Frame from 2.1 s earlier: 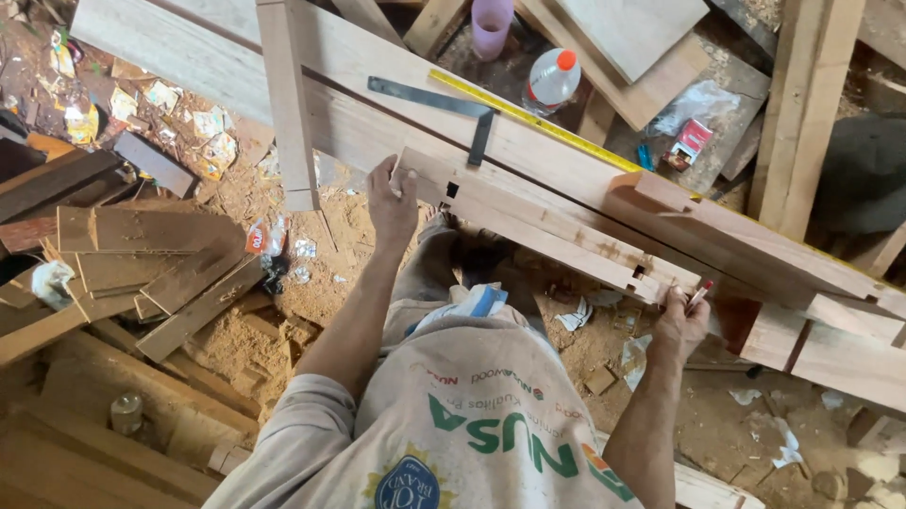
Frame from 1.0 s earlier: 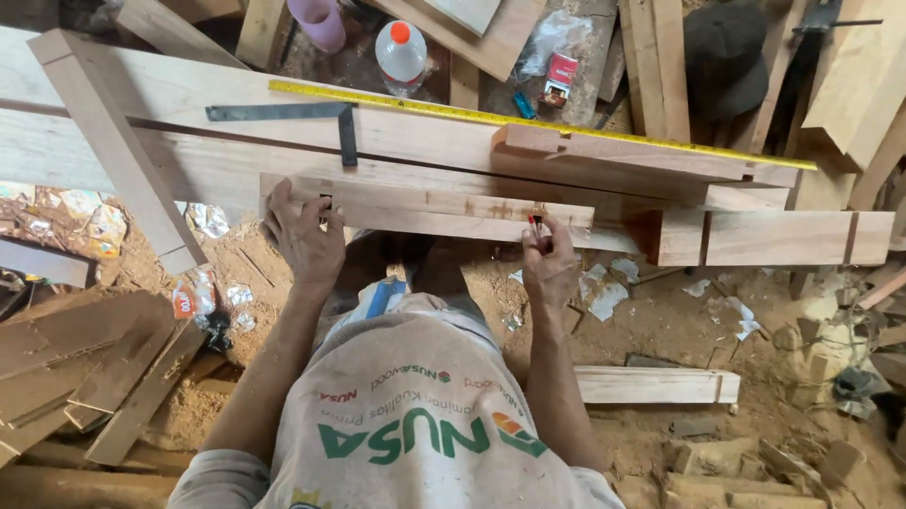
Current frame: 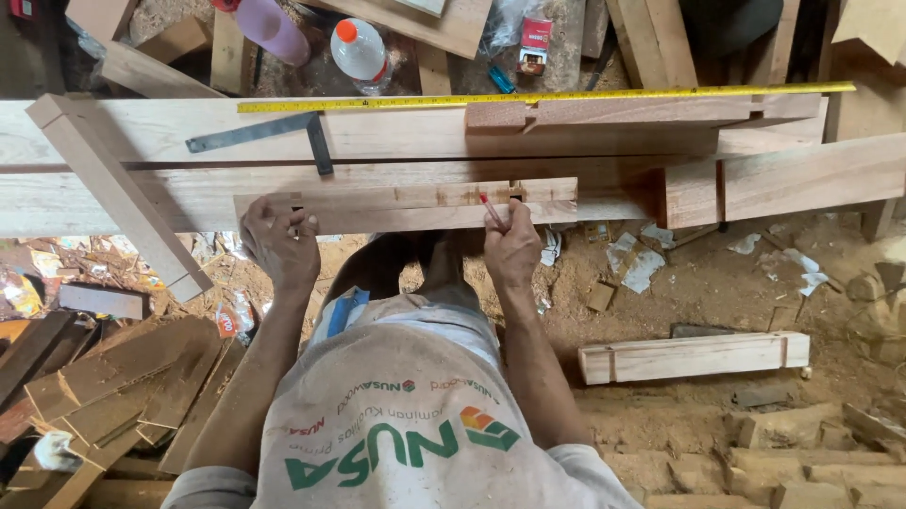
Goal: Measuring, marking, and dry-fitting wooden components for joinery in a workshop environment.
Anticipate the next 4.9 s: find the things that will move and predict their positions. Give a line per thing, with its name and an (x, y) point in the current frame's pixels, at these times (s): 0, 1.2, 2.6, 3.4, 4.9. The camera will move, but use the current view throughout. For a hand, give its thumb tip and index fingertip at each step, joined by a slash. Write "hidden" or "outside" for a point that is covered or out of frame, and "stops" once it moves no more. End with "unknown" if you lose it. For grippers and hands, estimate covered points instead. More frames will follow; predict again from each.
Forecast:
red-tipped pencil: (491, 211) (494, 209) (514, 209) (543, 203) (561, 205)
pale notched wooden rail: (405, 219) (405, 221) (435, 214) (461, 211) (417, 205)
notched wooden rail with brown stains: (406, 197) (406, 198) (438, 193) (464, 189) (419, 183)
left hand: (315, 215)/(304, 216) (313, 214)/(300, 213) (327, 221)/(309, 214) (330, 235)/(308, 224) (333, 222)/(314, 209)
right hand: (488, 219)/(508, 205) (490, 222)/(505, 212) (503, 218)/(518, 205) (526, 218)/(543, 208) (536, 204)/(537, 202)

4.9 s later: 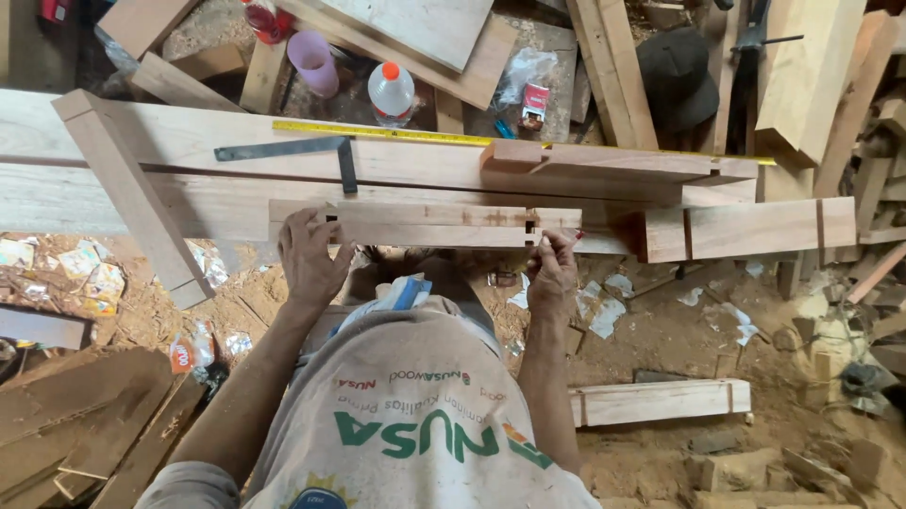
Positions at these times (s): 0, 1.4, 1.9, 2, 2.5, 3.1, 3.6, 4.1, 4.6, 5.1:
red-tipped pencil: (569, 239) (517, 248) (521, 296) (520, 294) (486, 284) (379, 221) (366, 214) (374, 222) stops
flat wooden slat with scored ends: (133, 199) (133, 199) (133, 199) (144, 225) (161, 211) (290, 255) (280, 269) (271, 275) stops
pale notched wooden rail: (423, 235) (449, 234) (456, 268) stops
notched wooden rail with brown stains: (426, 215) (451, 212) (458, 247) stops
left hand: (355, 240)/(337, 227) (362, 238)/(342, 226) (259, 224)/(233, 214) (228, 234)/(179, 234) (211, 239)/(188, 251) (344, 322)/(307, 288) (343, 317)/(302, 286) (314, 293)/(300, 271) stops
right hand: (546, 237)/(547, 235) (508, 251)/(518, 242) (511, 299)/(510, 299) (506, 295)/(508, 297) (467, 284)/(462, 289) (352, 224)/(361, 208) (344, 243)/(359, 214) (344, 253)/(357, 220) stops

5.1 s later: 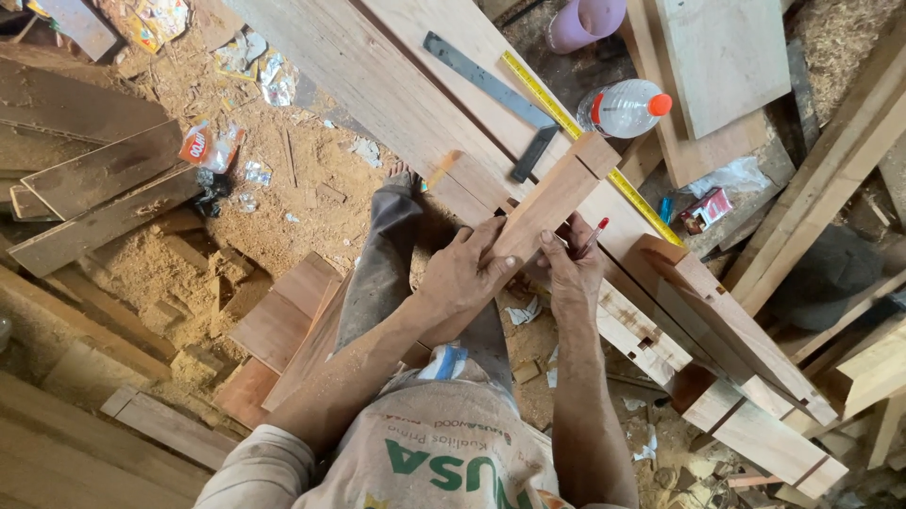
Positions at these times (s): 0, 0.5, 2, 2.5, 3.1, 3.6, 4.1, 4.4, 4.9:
red-tipped pencil: (595, 235) (592, 236) (588, 305) (582, 302) (580, 302) (582, 303) (594, 317) (620, 350) (564, 345)
flat wooden slat with scored ends: (518, 239) (525, 242) (556, 264) (557, 264) (558, 263) (554, 260) (563, 260) (568, 197) (356, 46)
left hand: (512, 258)/(501, 217) (517, 257)/(507, 214) (543, 263)/(535, 226) (545, 266)/(537, 228) (544, 269)/(537, 230) (538, 267)/(531, 228) (547, 268)/(532, 227) (552, 244)/(527, 169) (374, 71)/(335, 32)
right hand: (543, 235)/(569, 210) (548, 233)/(575, 209) (579, 280)/(583, 273) (574, 280)/(578, 273) (572, 277)/(575, 271) (575, 278)/(576, 272) (588, 292)/(576, 288) (624, 329)/(591, 332) (562, 337)/(546, 335)

